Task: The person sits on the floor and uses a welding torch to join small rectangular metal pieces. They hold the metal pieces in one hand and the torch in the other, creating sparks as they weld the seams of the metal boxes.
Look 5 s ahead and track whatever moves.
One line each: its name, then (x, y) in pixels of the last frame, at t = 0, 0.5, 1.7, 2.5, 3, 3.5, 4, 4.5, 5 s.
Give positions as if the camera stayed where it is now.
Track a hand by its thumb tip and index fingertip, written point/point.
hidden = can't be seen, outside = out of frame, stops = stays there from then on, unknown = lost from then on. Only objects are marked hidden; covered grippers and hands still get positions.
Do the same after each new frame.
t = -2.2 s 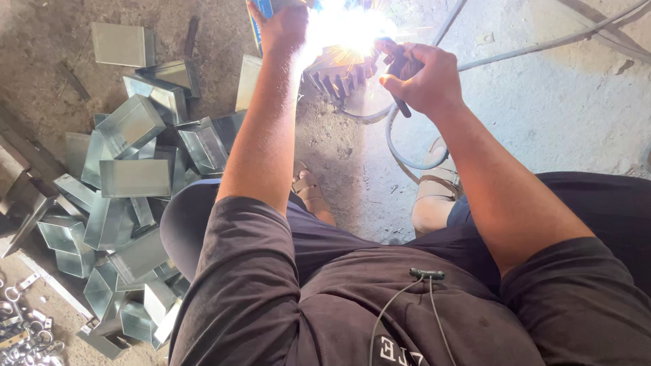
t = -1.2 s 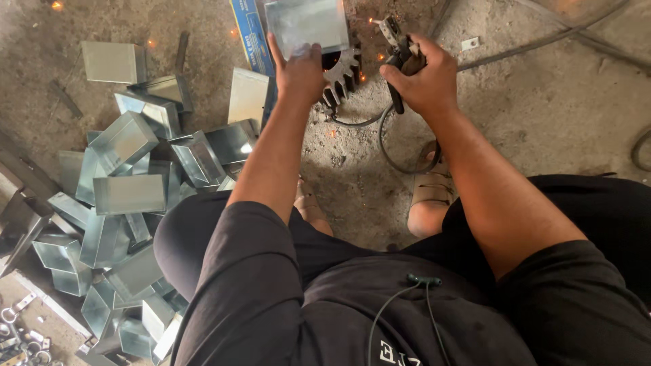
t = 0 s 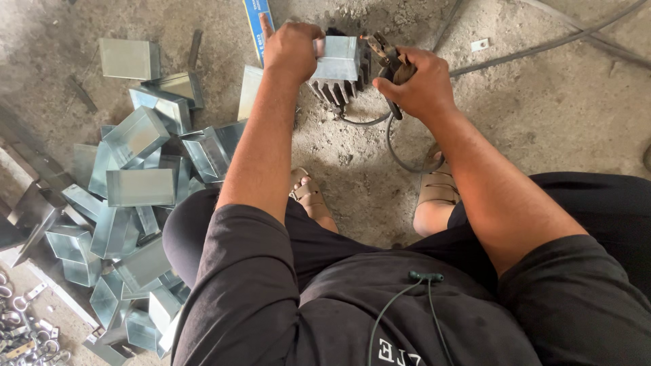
welding electrode holder with cable: (391, 67) (390, 67) (416, 45) (422, 47) (402, 48) (402, 47) (417, 49) (428, 51) (394, 60)
galvanized sheet metal box: (206, 155) (206, 155) (206, 155) (206, 155) (211, 164) (207, 164) (302, 14) (327, 42) (336, 58)
left hand: (305, 54)/(323, 39) (308, 54)/(326, 53) (322, 63)/(319, 44) (278, 86)/(266, 84) (237, 132)/(231, 132) (208, 127)/(211, 138) (284, 29)/(280, 34) (324, 65)/(309, 24) (311, 67)/(319, 48)
right hand: (376, 82)/(395, 54) (376, 82)/(391, 56) (394, 51)/(409, 44) (402, 56)/(418, 50) (384, 49)/(399, 45) (386, 55)/(398, 47) (399, 55)/(415, 54) (411, 59)/(425, 52) (378, 77)/(401, 46)

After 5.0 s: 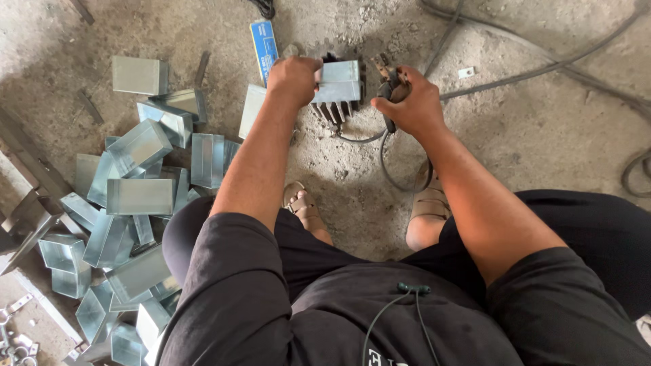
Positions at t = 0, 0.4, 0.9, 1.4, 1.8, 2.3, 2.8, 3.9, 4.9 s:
welding electrode holder with cable: (390, 86) (389, 84) (388, 87) (392, 90) (404, 75) (397, 83) (391, 85) (409, 78) (407, 81)
galvanized sheet metal box: (336, 81) (340, 78) (343, 80) (346, 79) (345, 81) (346, 81) (347, 80) (331, 74) (346, 68)
left hand: (311, 89)/(319, 72) (319, 86)/(323, 66) (321, 86)/(327, 66) (321, 83)/(321, 67) (322, 86)/(329, 66) (325, 88)/(328, 63) (326, 88)/(331, 64) (328, 100)/(338, 95) (324, 78)/(330, 50)
right hand: (374, 101)/(396, 74) (373, 99)/(391, 77) (372, 103)/(388, 83) (377, 105)/(394, 92) (388, 86)/(401, 70) (380, 97)/(398, 72) (377, 103)/(392, 80) (389, 87)/(412, 66) (389, 95)/(409, 72)

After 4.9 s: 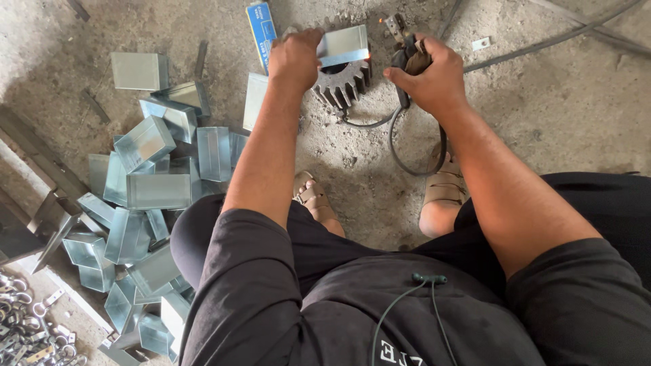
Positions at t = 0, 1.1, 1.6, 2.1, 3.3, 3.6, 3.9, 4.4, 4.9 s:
welding electrode holder with cable: (406, 55) (396, 79) (400, 79) (404, 83) (406, 66) stops
galvanized sheet metal box: (341, 47) (340, 58) (342, 58) hidden (307, 63) (324, 62) (325, 95) (313, 110) (335, 64)
left hand: (318, 60)/(322, 29) (314, 67)/(322, 39) (313, 60)/(318, 37) (310, 61)/(314, 39) (289, 75)/(285, 70) (287, 70)/(287, 52) (306, 77)/(311, 67) (309, 81)/(307, 88) (308, 49)/(313, 29)
right hand: (388, 72)/(408, 45) (382, 96)/(402, 65) (386, 96)/(403, 68) (394, 100)/(409, 75) (389, 81)/(409, 58) stops

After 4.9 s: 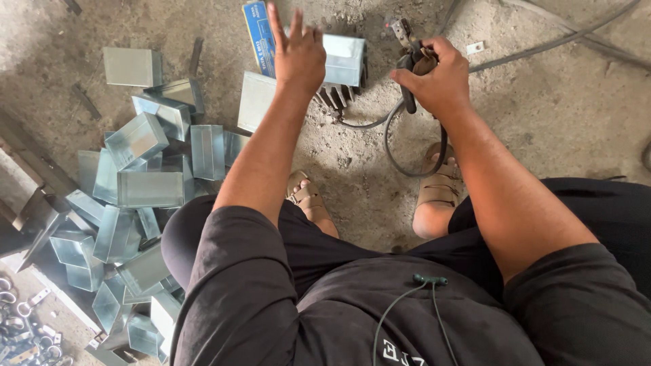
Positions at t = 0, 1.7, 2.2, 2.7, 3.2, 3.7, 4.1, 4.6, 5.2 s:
welding electrode holder with cable: (413, 61) (392, 75) (394, 77) (400, 80) (394, 74) (408, 77) (440, 61) (436, 60) (404, 60)
left hand: (311, 45)/(316, 25) (318, 62)/(313, 43) (318, 63)/(314, 44) (318, 55)/(312, 36) (321, 62)/(314, 40) (319, 59)/(314, 37) (307, 50)/(321, 25) (336, 72)/(327, 60) (327, 73)/(320, 46)
right hand: (393, 74)/(417, 55) (379, 95)/(400, 59) (378, 94)/(397, 60) (390, 95)/(394, 78) (381, 90)/(401, 55) (392, 89)/(407, 70) (454, 19)/(437, 36) (438, 35)/(431, 47) (386, 72)/(409, 48)

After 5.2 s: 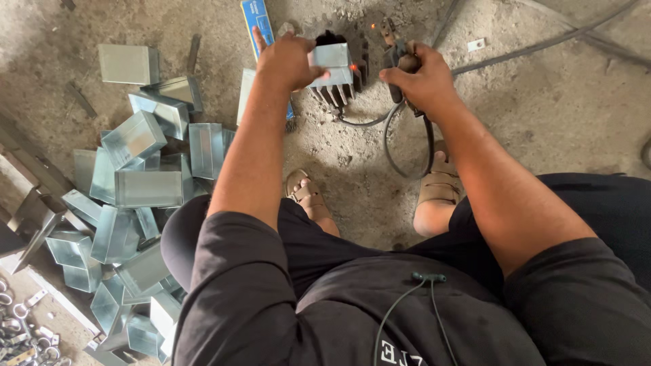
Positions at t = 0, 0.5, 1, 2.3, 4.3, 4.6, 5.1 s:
welding electrode holder with cable: (399, 61) (383, 67) (383, 70) (406, 75) (422, 43) (434, 40) (413, 35)
left hand: (323, 73)/(317, 46) (309, 69)/(315, 55) (303, 61)/(315, 55) (312, 55)/(306, 43) outside (289, 77)/(278, 70) (267, 115)/(250, 118)
right hand: (381, 72)/(403, 49) (371, 91)/(390, 56) (373, 92)/(393, 62) (396, 80)/(417, 65) (411, 37)/(422, 34) (435, 11)/(432, 28) (400, 59)/(412, 26)

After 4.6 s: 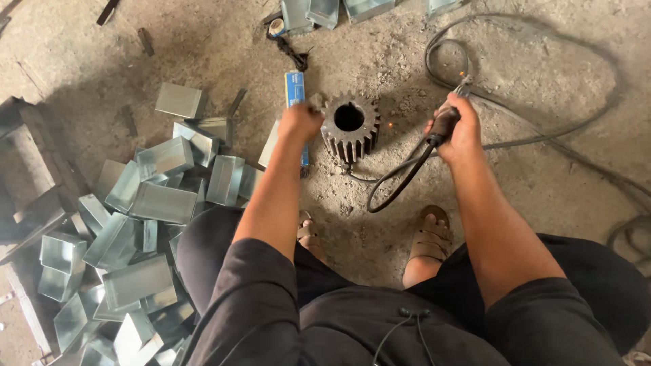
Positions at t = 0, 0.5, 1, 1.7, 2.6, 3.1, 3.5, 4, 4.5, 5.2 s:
welding electrode holder with cable: (449, 116) (434, 108) (489, 77) (508, 69) (479, 99) (473, 97) (465, 97) (424, 86) (401, 87) (421, 150)
thin welding rod: hidden hidden hidden hidden hidden hidden (307, 153) (315, 172) (309, 174) (290, 218)
left hand: (324, 116)/(315, 110) (293, 143)/(277, 142) (312, 150)/(300, 155) (304, 157)/(300, 160) (307, 157)/(302, 159) (312, 157)/(307, 158) (310, 162)/(307, 161) (322, 215)/(322, 213) (302, 202)/(301, 193) (323, 123)/(333, 102)
right hand: (454, 95)/(449, 107) (420, 123)/(433, 102) (469, 97)/(495, 75) (481, 92)/(501, 74) (458, 121)/(476, 101) (453, 120)/(470, 97) (448, 122)/(465, 97) (410, 117)/(427, 76) (392, 117)/(412, 75) (392, 174)/(411, 147)

